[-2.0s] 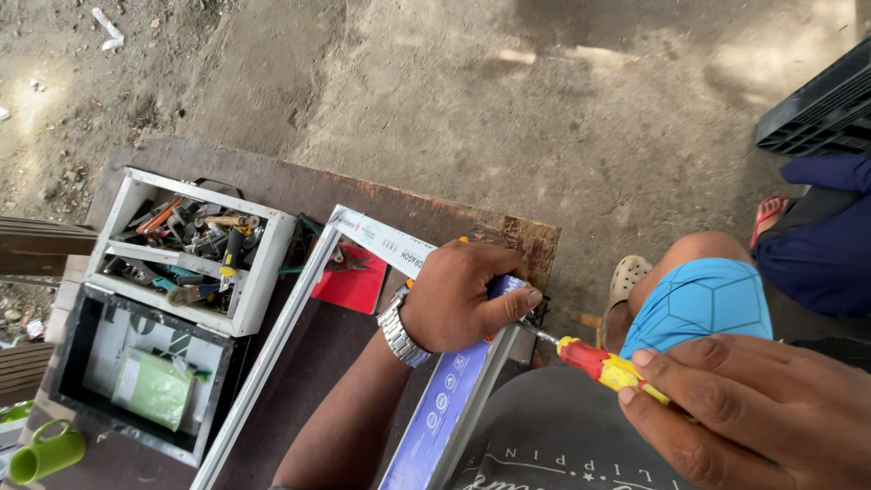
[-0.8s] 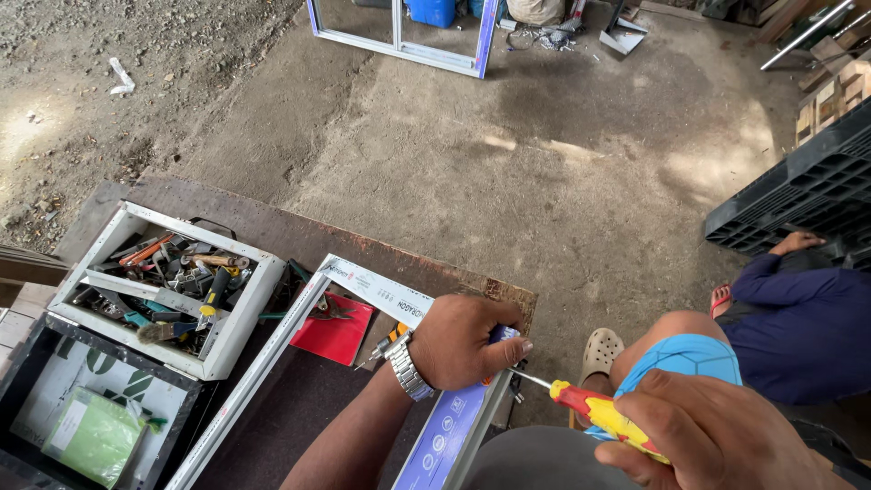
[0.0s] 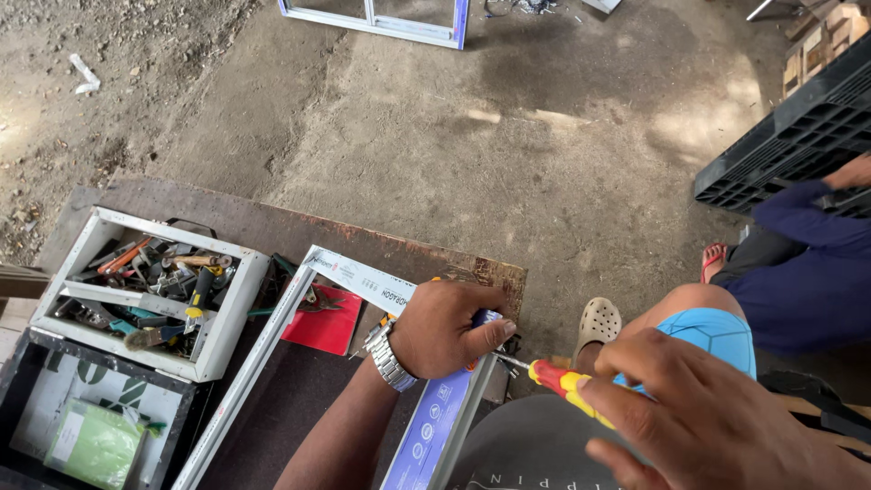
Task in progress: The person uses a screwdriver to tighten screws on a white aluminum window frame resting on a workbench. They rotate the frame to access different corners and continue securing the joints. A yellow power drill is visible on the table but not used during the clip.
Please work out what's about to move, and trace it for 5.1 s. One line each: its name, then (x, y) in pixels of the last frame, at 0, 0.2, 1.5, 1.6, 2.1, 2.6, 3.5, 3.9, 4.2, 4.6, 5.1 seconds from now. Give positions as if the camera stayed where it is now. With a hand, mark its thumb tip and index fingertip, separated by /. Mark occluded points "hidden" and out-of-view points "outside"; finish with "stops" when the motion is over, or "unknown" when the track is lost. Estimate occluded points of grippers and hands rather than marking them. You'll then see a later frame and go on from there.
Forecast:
red and yellow screwdriver: (569, 385) (570, 384) (583, 379) (582, 380) (586, 389) (572, 390) (638, 416) (621, 411) (612, 417) (606, 412) (608, 420)
white aluminum window frame with purple film: (365, 280) (367, 282) (355, 290) (353, 291) (361, 285) (364, 279) (397, 262) (442, 229) (450, 220) (428, 231) (424, 235)
left hand: (515, 331)/(491, 322) (515, 333)/(510, 321) (514, 368)/(504, 363) (515, 365)/(503, 361) (500, 359)/(518, 318) (453, 362)/(500, 299) (513, 323)/(502, 316) (507, 295)/(494, 305) (500, 277)/(484, 296) (485, 283)/(474, 300) (492, 289)/(483, 302)
right hand: (614, 453)/(597, 395) (607, 442)/(596, 391) (601, 409)/(603, 362) (600, 411)/(598, 362) (619, 434)/(603, 381) (612, 448)/(604, 408) (601, 430)/(611, 388) (532, 429)/(540, 384) (525, 433)/(531, 389) (527, 429)/(533, 386) (533, 425)/(539, 383)

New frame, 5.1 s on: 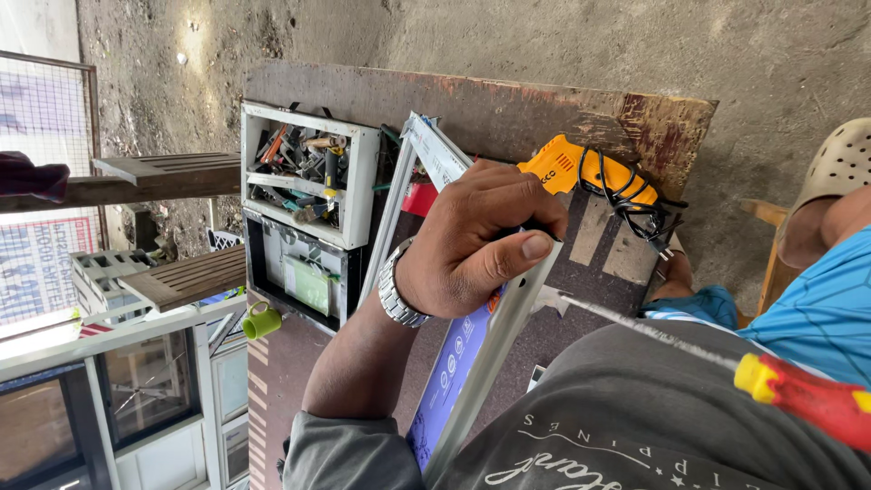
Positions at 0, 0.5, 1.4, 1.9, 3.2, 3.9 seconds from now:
red and yellow screwdriver: (776, 384) (737, 399) (726, 262) (739, 255) (751, 245) outside
white aluminum window frame with purple film: (437, 152) (434, 155) (401, 194) (401, 200) (404, 215) (389, 195)
left hand: (538, 243)/(549, 237) (546, 244)/(554, 236) (592, 235)/(590, 222) (594, 244)/(610, 219) (617, 336)/(640, 311) (498, 266)/(550, 203)
right hand: (646, 361)/(667, 313) (650, 360)/(670, 310) (690, 260)/(708, 206) (704, 248)/(720, 193) (713, 235)/(726, 177) (716, 274)/(729, 205)

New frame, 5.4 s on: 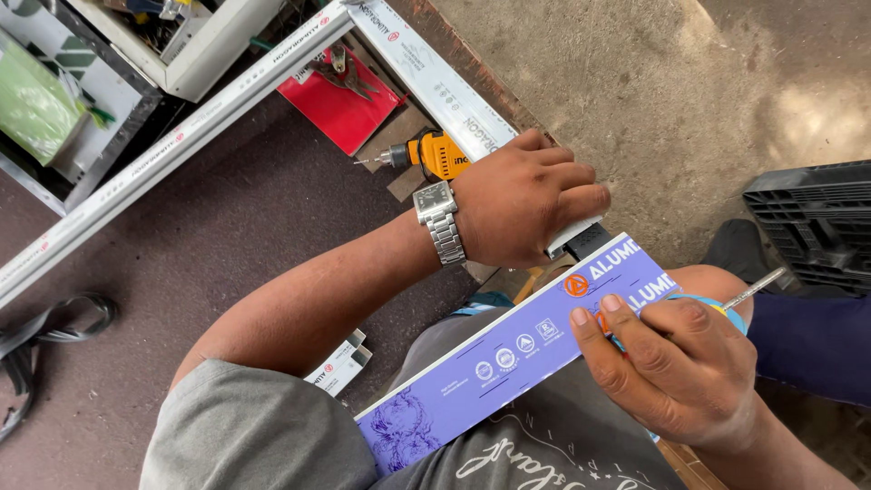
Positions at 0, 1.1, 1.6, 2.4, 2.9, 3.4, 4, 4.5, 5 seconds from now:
red and yellow screwdriver: (721, 308) (732, 310) (764, 426) (726, 448) (715, 418) (686, 404) (664, 389) (698, 411) (684, 393)
white aluminum window frame with purple film: (435, 84) (433, 85) (496, 83) (481, 80) (486, 80) (475, 76) (468, 72) (467, 76) (463, 80)
left hand: (563, 245)/(593, 209) (559, 258)/(608, 227) (552, 273)/(599, 227) (555, 254)/(588, 224) (558, 256)/(581, 230) (558, 255)/(578, 229) (555, 254)/(579, 227) (556, 255)/(575, 229) (545, 252)/(572, 223)
right hand: (600, 332)/(575, 317) (594, 339)/(569, 320) (793, 472)/(822, 443) outside/(817, 487) (705, 467)/(725, 460) (698, 449)/(753, 432) (648, 438)/(686, 417) (677, 458)/(782, 446) (679, 435)/(725, 422)

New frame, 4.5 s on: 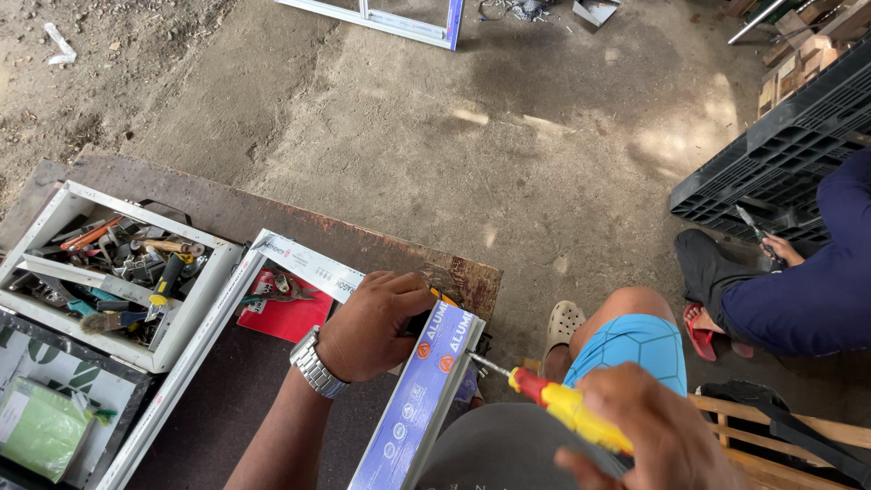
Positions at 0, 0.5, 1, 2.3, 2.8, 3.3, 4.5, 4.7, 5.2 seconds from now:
red and yellow screwdriver: (551, 396) (545, 389) (557, 397) (556, 398) (567, 397) (555, 393) (564, 394) (559, 393) (570, 392)
left hand: (433, 339)/(435, 316) (427, 341)/(432, 314) (430, 339)/(430, 316) (429, 341)/(434, 313) (391, 332)/(409, 303) (415, 342)/(426, 308) (421, 340)/(430, 308) stops
right hand: (568, 443)/(602, 388) (566, 425)/(576, 394) (574, 439)/(595, 391) (563, 457)/(590, 385) (575, 453)/(579, 405) (559, 427)/(571, 387) (570, 439)/(600, 373) (583, 436)/(598, 398) (578, 437)/(603, 363)

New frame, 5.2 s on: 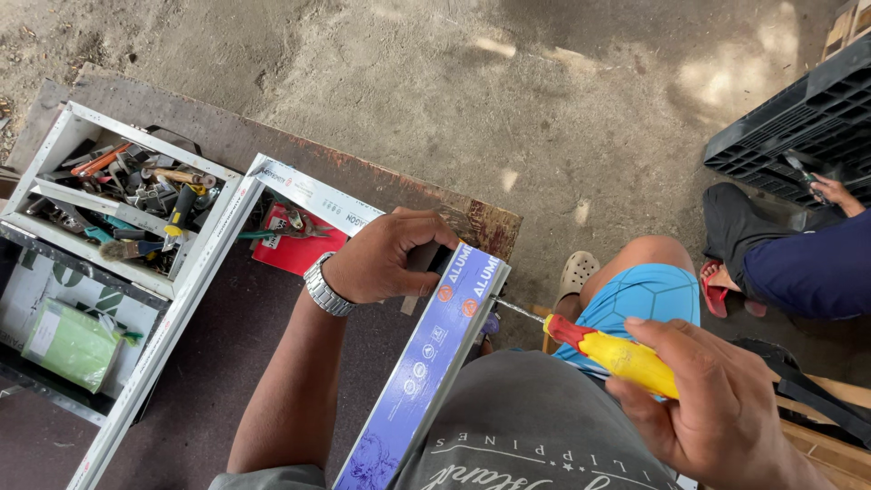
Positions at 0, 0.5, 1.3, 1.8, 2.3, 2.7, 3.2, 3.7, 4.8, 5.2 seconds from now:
red and yellow screwdriver: (599, 347) (596, 349) (608, 341) (599, 333) (595, 339) (598, 341) (595, 341) (603, 344) (540, 265) (560, 274)
right hand: (602, 391)/(640, 320) (607, 379)/(662, 356) (625, 366)/(665, 331) (625, 367)/(636, 332) (622, 377)/(654, 333) (602, 385)/(642, 332) (607, 376)/(630, 340) (615, 388)/(650, 324) (501, 268)/(501, 269) (528, 279)/(525, 276)

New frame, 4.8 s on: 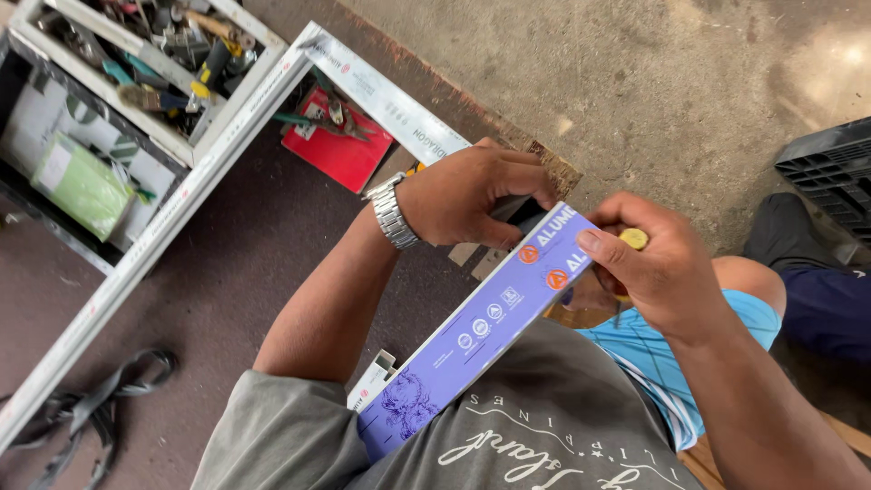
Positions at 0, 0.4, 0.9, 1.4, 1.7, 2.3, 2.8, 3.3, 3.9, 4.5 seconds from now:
red and yellow screwdriver: (630, 245) (650, 261) (643, 261) (612, 268) (603, 276) (616, 252) (618, 255) (621, 259) (654, 276) (673, 275)
white aluminum window frame with purple film: (388, 105) (387, 114) (386, 114) (383, 102) (384, 104) (384, 96) (390, 119) (412, 128) (421, 122) (441, 123)
left hand: (522, 248)/(544, 209) (509, 247)/(537, 211) (516, 221)/(535, 200) (481, 194)/(502, 181) (470, 188)/(504, 173) (483, 188)/(515, 167) (518, 221)/(526, 203) (494, 240)/(544, 192) (534, 237)/(561, 191) (529, 249)/(562, 207)
right hand: (584, 236)/(577, 236) (610, 257)/(602, 251) (610, 253)/(598, 250) (603, 226)/(583, 213) (598, 220)/(573, 210) (580, 281)/(553, 207) (593, 288)/(557, 234) (594, 285)/(564, 232) (629, 287)/(610, 221) (643, 291)/(656, 214)

